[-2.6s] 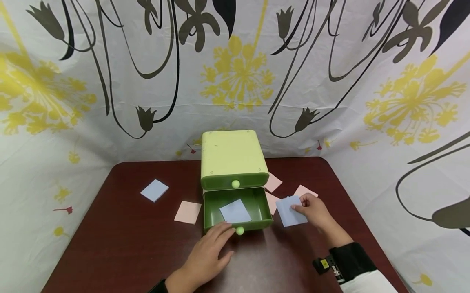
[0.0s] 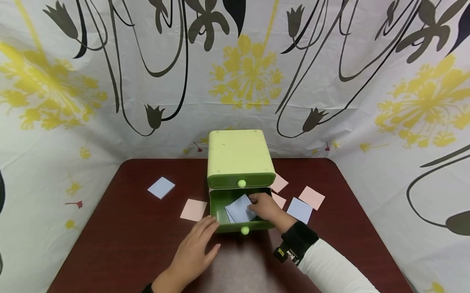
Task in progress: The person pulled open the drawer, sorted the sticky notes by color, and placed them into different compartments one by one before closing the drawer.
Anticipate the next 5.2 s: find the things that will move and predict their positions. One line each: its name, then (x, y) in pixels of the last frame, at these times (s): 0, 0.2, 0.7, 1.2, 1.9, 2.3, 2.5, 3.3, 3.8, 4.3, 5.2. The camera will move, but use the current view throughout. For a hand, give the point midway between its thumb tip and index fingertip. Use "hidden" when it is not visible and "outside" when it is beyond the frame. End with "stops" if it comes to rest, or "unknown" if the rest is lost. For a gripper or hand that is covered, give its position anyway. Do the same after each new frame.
blue sticky note: (300, 211) (300, 211) (300, 211) (300, 211) (300, 211) (299, 207) (298, 207) (298, 210) (299, 213) (301, 216) (286, 199)
left hand: (221, 235) (224, 236) (240, 240) (251, 248) (254, 254) (253, 253) (253, 252) (251, 252) (250, 251) (248, 251) (234, 249)
right hand: (251, 203) (252, 203) (267, 199) (290, 193) (303, 200) (300, 204) (299, 206) (300, 211) (302, 212) (307, 212) (298, 193)

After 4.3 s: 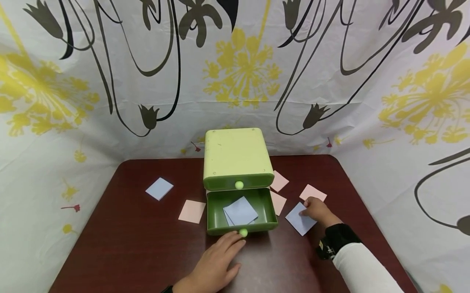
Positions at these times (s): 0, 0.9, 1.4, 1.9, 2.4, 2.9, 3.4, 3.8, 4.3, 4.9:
blue sticky note: (300, 219) (283, 204) (262, 207) (248, 211) (241, 212) stops
left hand: (245, 255) (231, 253) (224, 253) (217, 253) (204, 248) (186, 238) (182, 234) (174, 222) (163, 204) (157, 193)
right hand: (308, 213) (298, 194) (276, 197) (260, 203) (251, 204) (253, 201) (250, 203) (241, 211) (228, 227) (224, 247)

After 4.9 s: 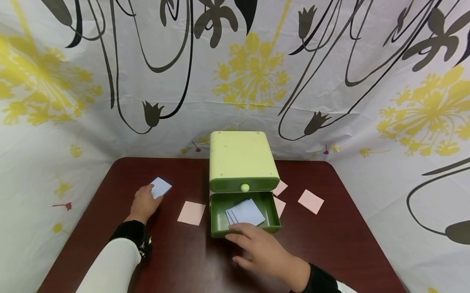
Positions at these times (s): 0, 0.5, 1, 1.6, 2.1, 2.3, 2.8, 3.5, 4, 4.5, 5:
blue sticky note: (160, 188) (160, 187) (163, 185) (163, 185) (161, 191) (161, 191) (162, 192) (164, 194) (189, 202) (220, 211) (242, 217)
left hand: (157, 193) (155, 190) (159, 188) (159, 190) (157, 198) (157, 198) (156, 195) (159, 196) (181, 203) (214, 214) (237, 217)
right hand: (233, 249) (232, 253) (235, 250) (236, 250) (237, 250) (237, 250) (242, 249) (257, 241) (263, 239) (271, 237) (275, 237)

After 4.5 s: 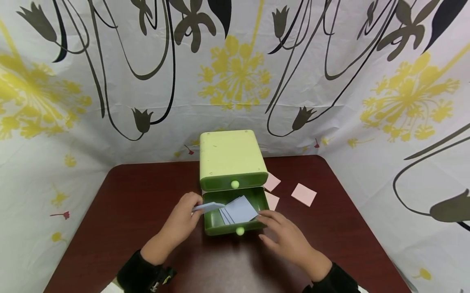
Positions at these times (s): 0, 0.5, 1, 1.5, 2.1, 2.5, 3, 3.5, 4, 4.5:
blue sticky note: (209, 208) (231, 212) stops
left hand: (204, 211) (228, 213) (233, 212) (234, 208) (233, 208) (227, 206) (197, 206) (181, 183) (188, 154) (198, 141)
right hand: (261, 229) (264, 230) (264, 230) (264, 230) (264, 231) (265, 230) (258, 239) (253, 252) (248, 250) (245, 247)

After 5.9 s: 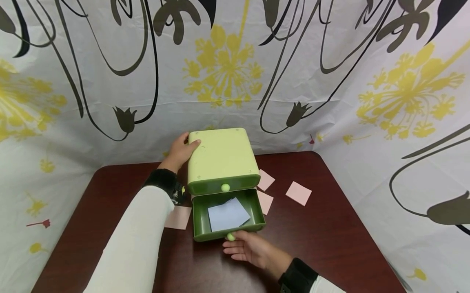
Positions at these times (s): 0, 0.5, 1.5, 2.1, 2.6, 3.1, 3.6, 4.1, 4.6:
green drawer with round knob: (228, 216) (227, 214) (225, 204) (225, 201) stops
right hand: (231, 238) (229, 232) (226, 215) (222, 212) (222, 208) (223, 204) (222, 205) (225, 213) (228, 220)

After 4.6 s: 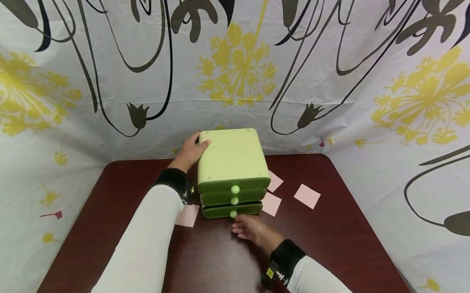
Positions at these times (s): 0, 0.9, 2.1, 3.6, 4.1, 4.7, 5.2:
green drawer with round knob: (232, 211) (232, 210) (234, 219) (235, 226) stops
right hand: (237, 220) (234, 216) (237, 233) (240, 250) (244, 252) (279, 248) (286, 231)

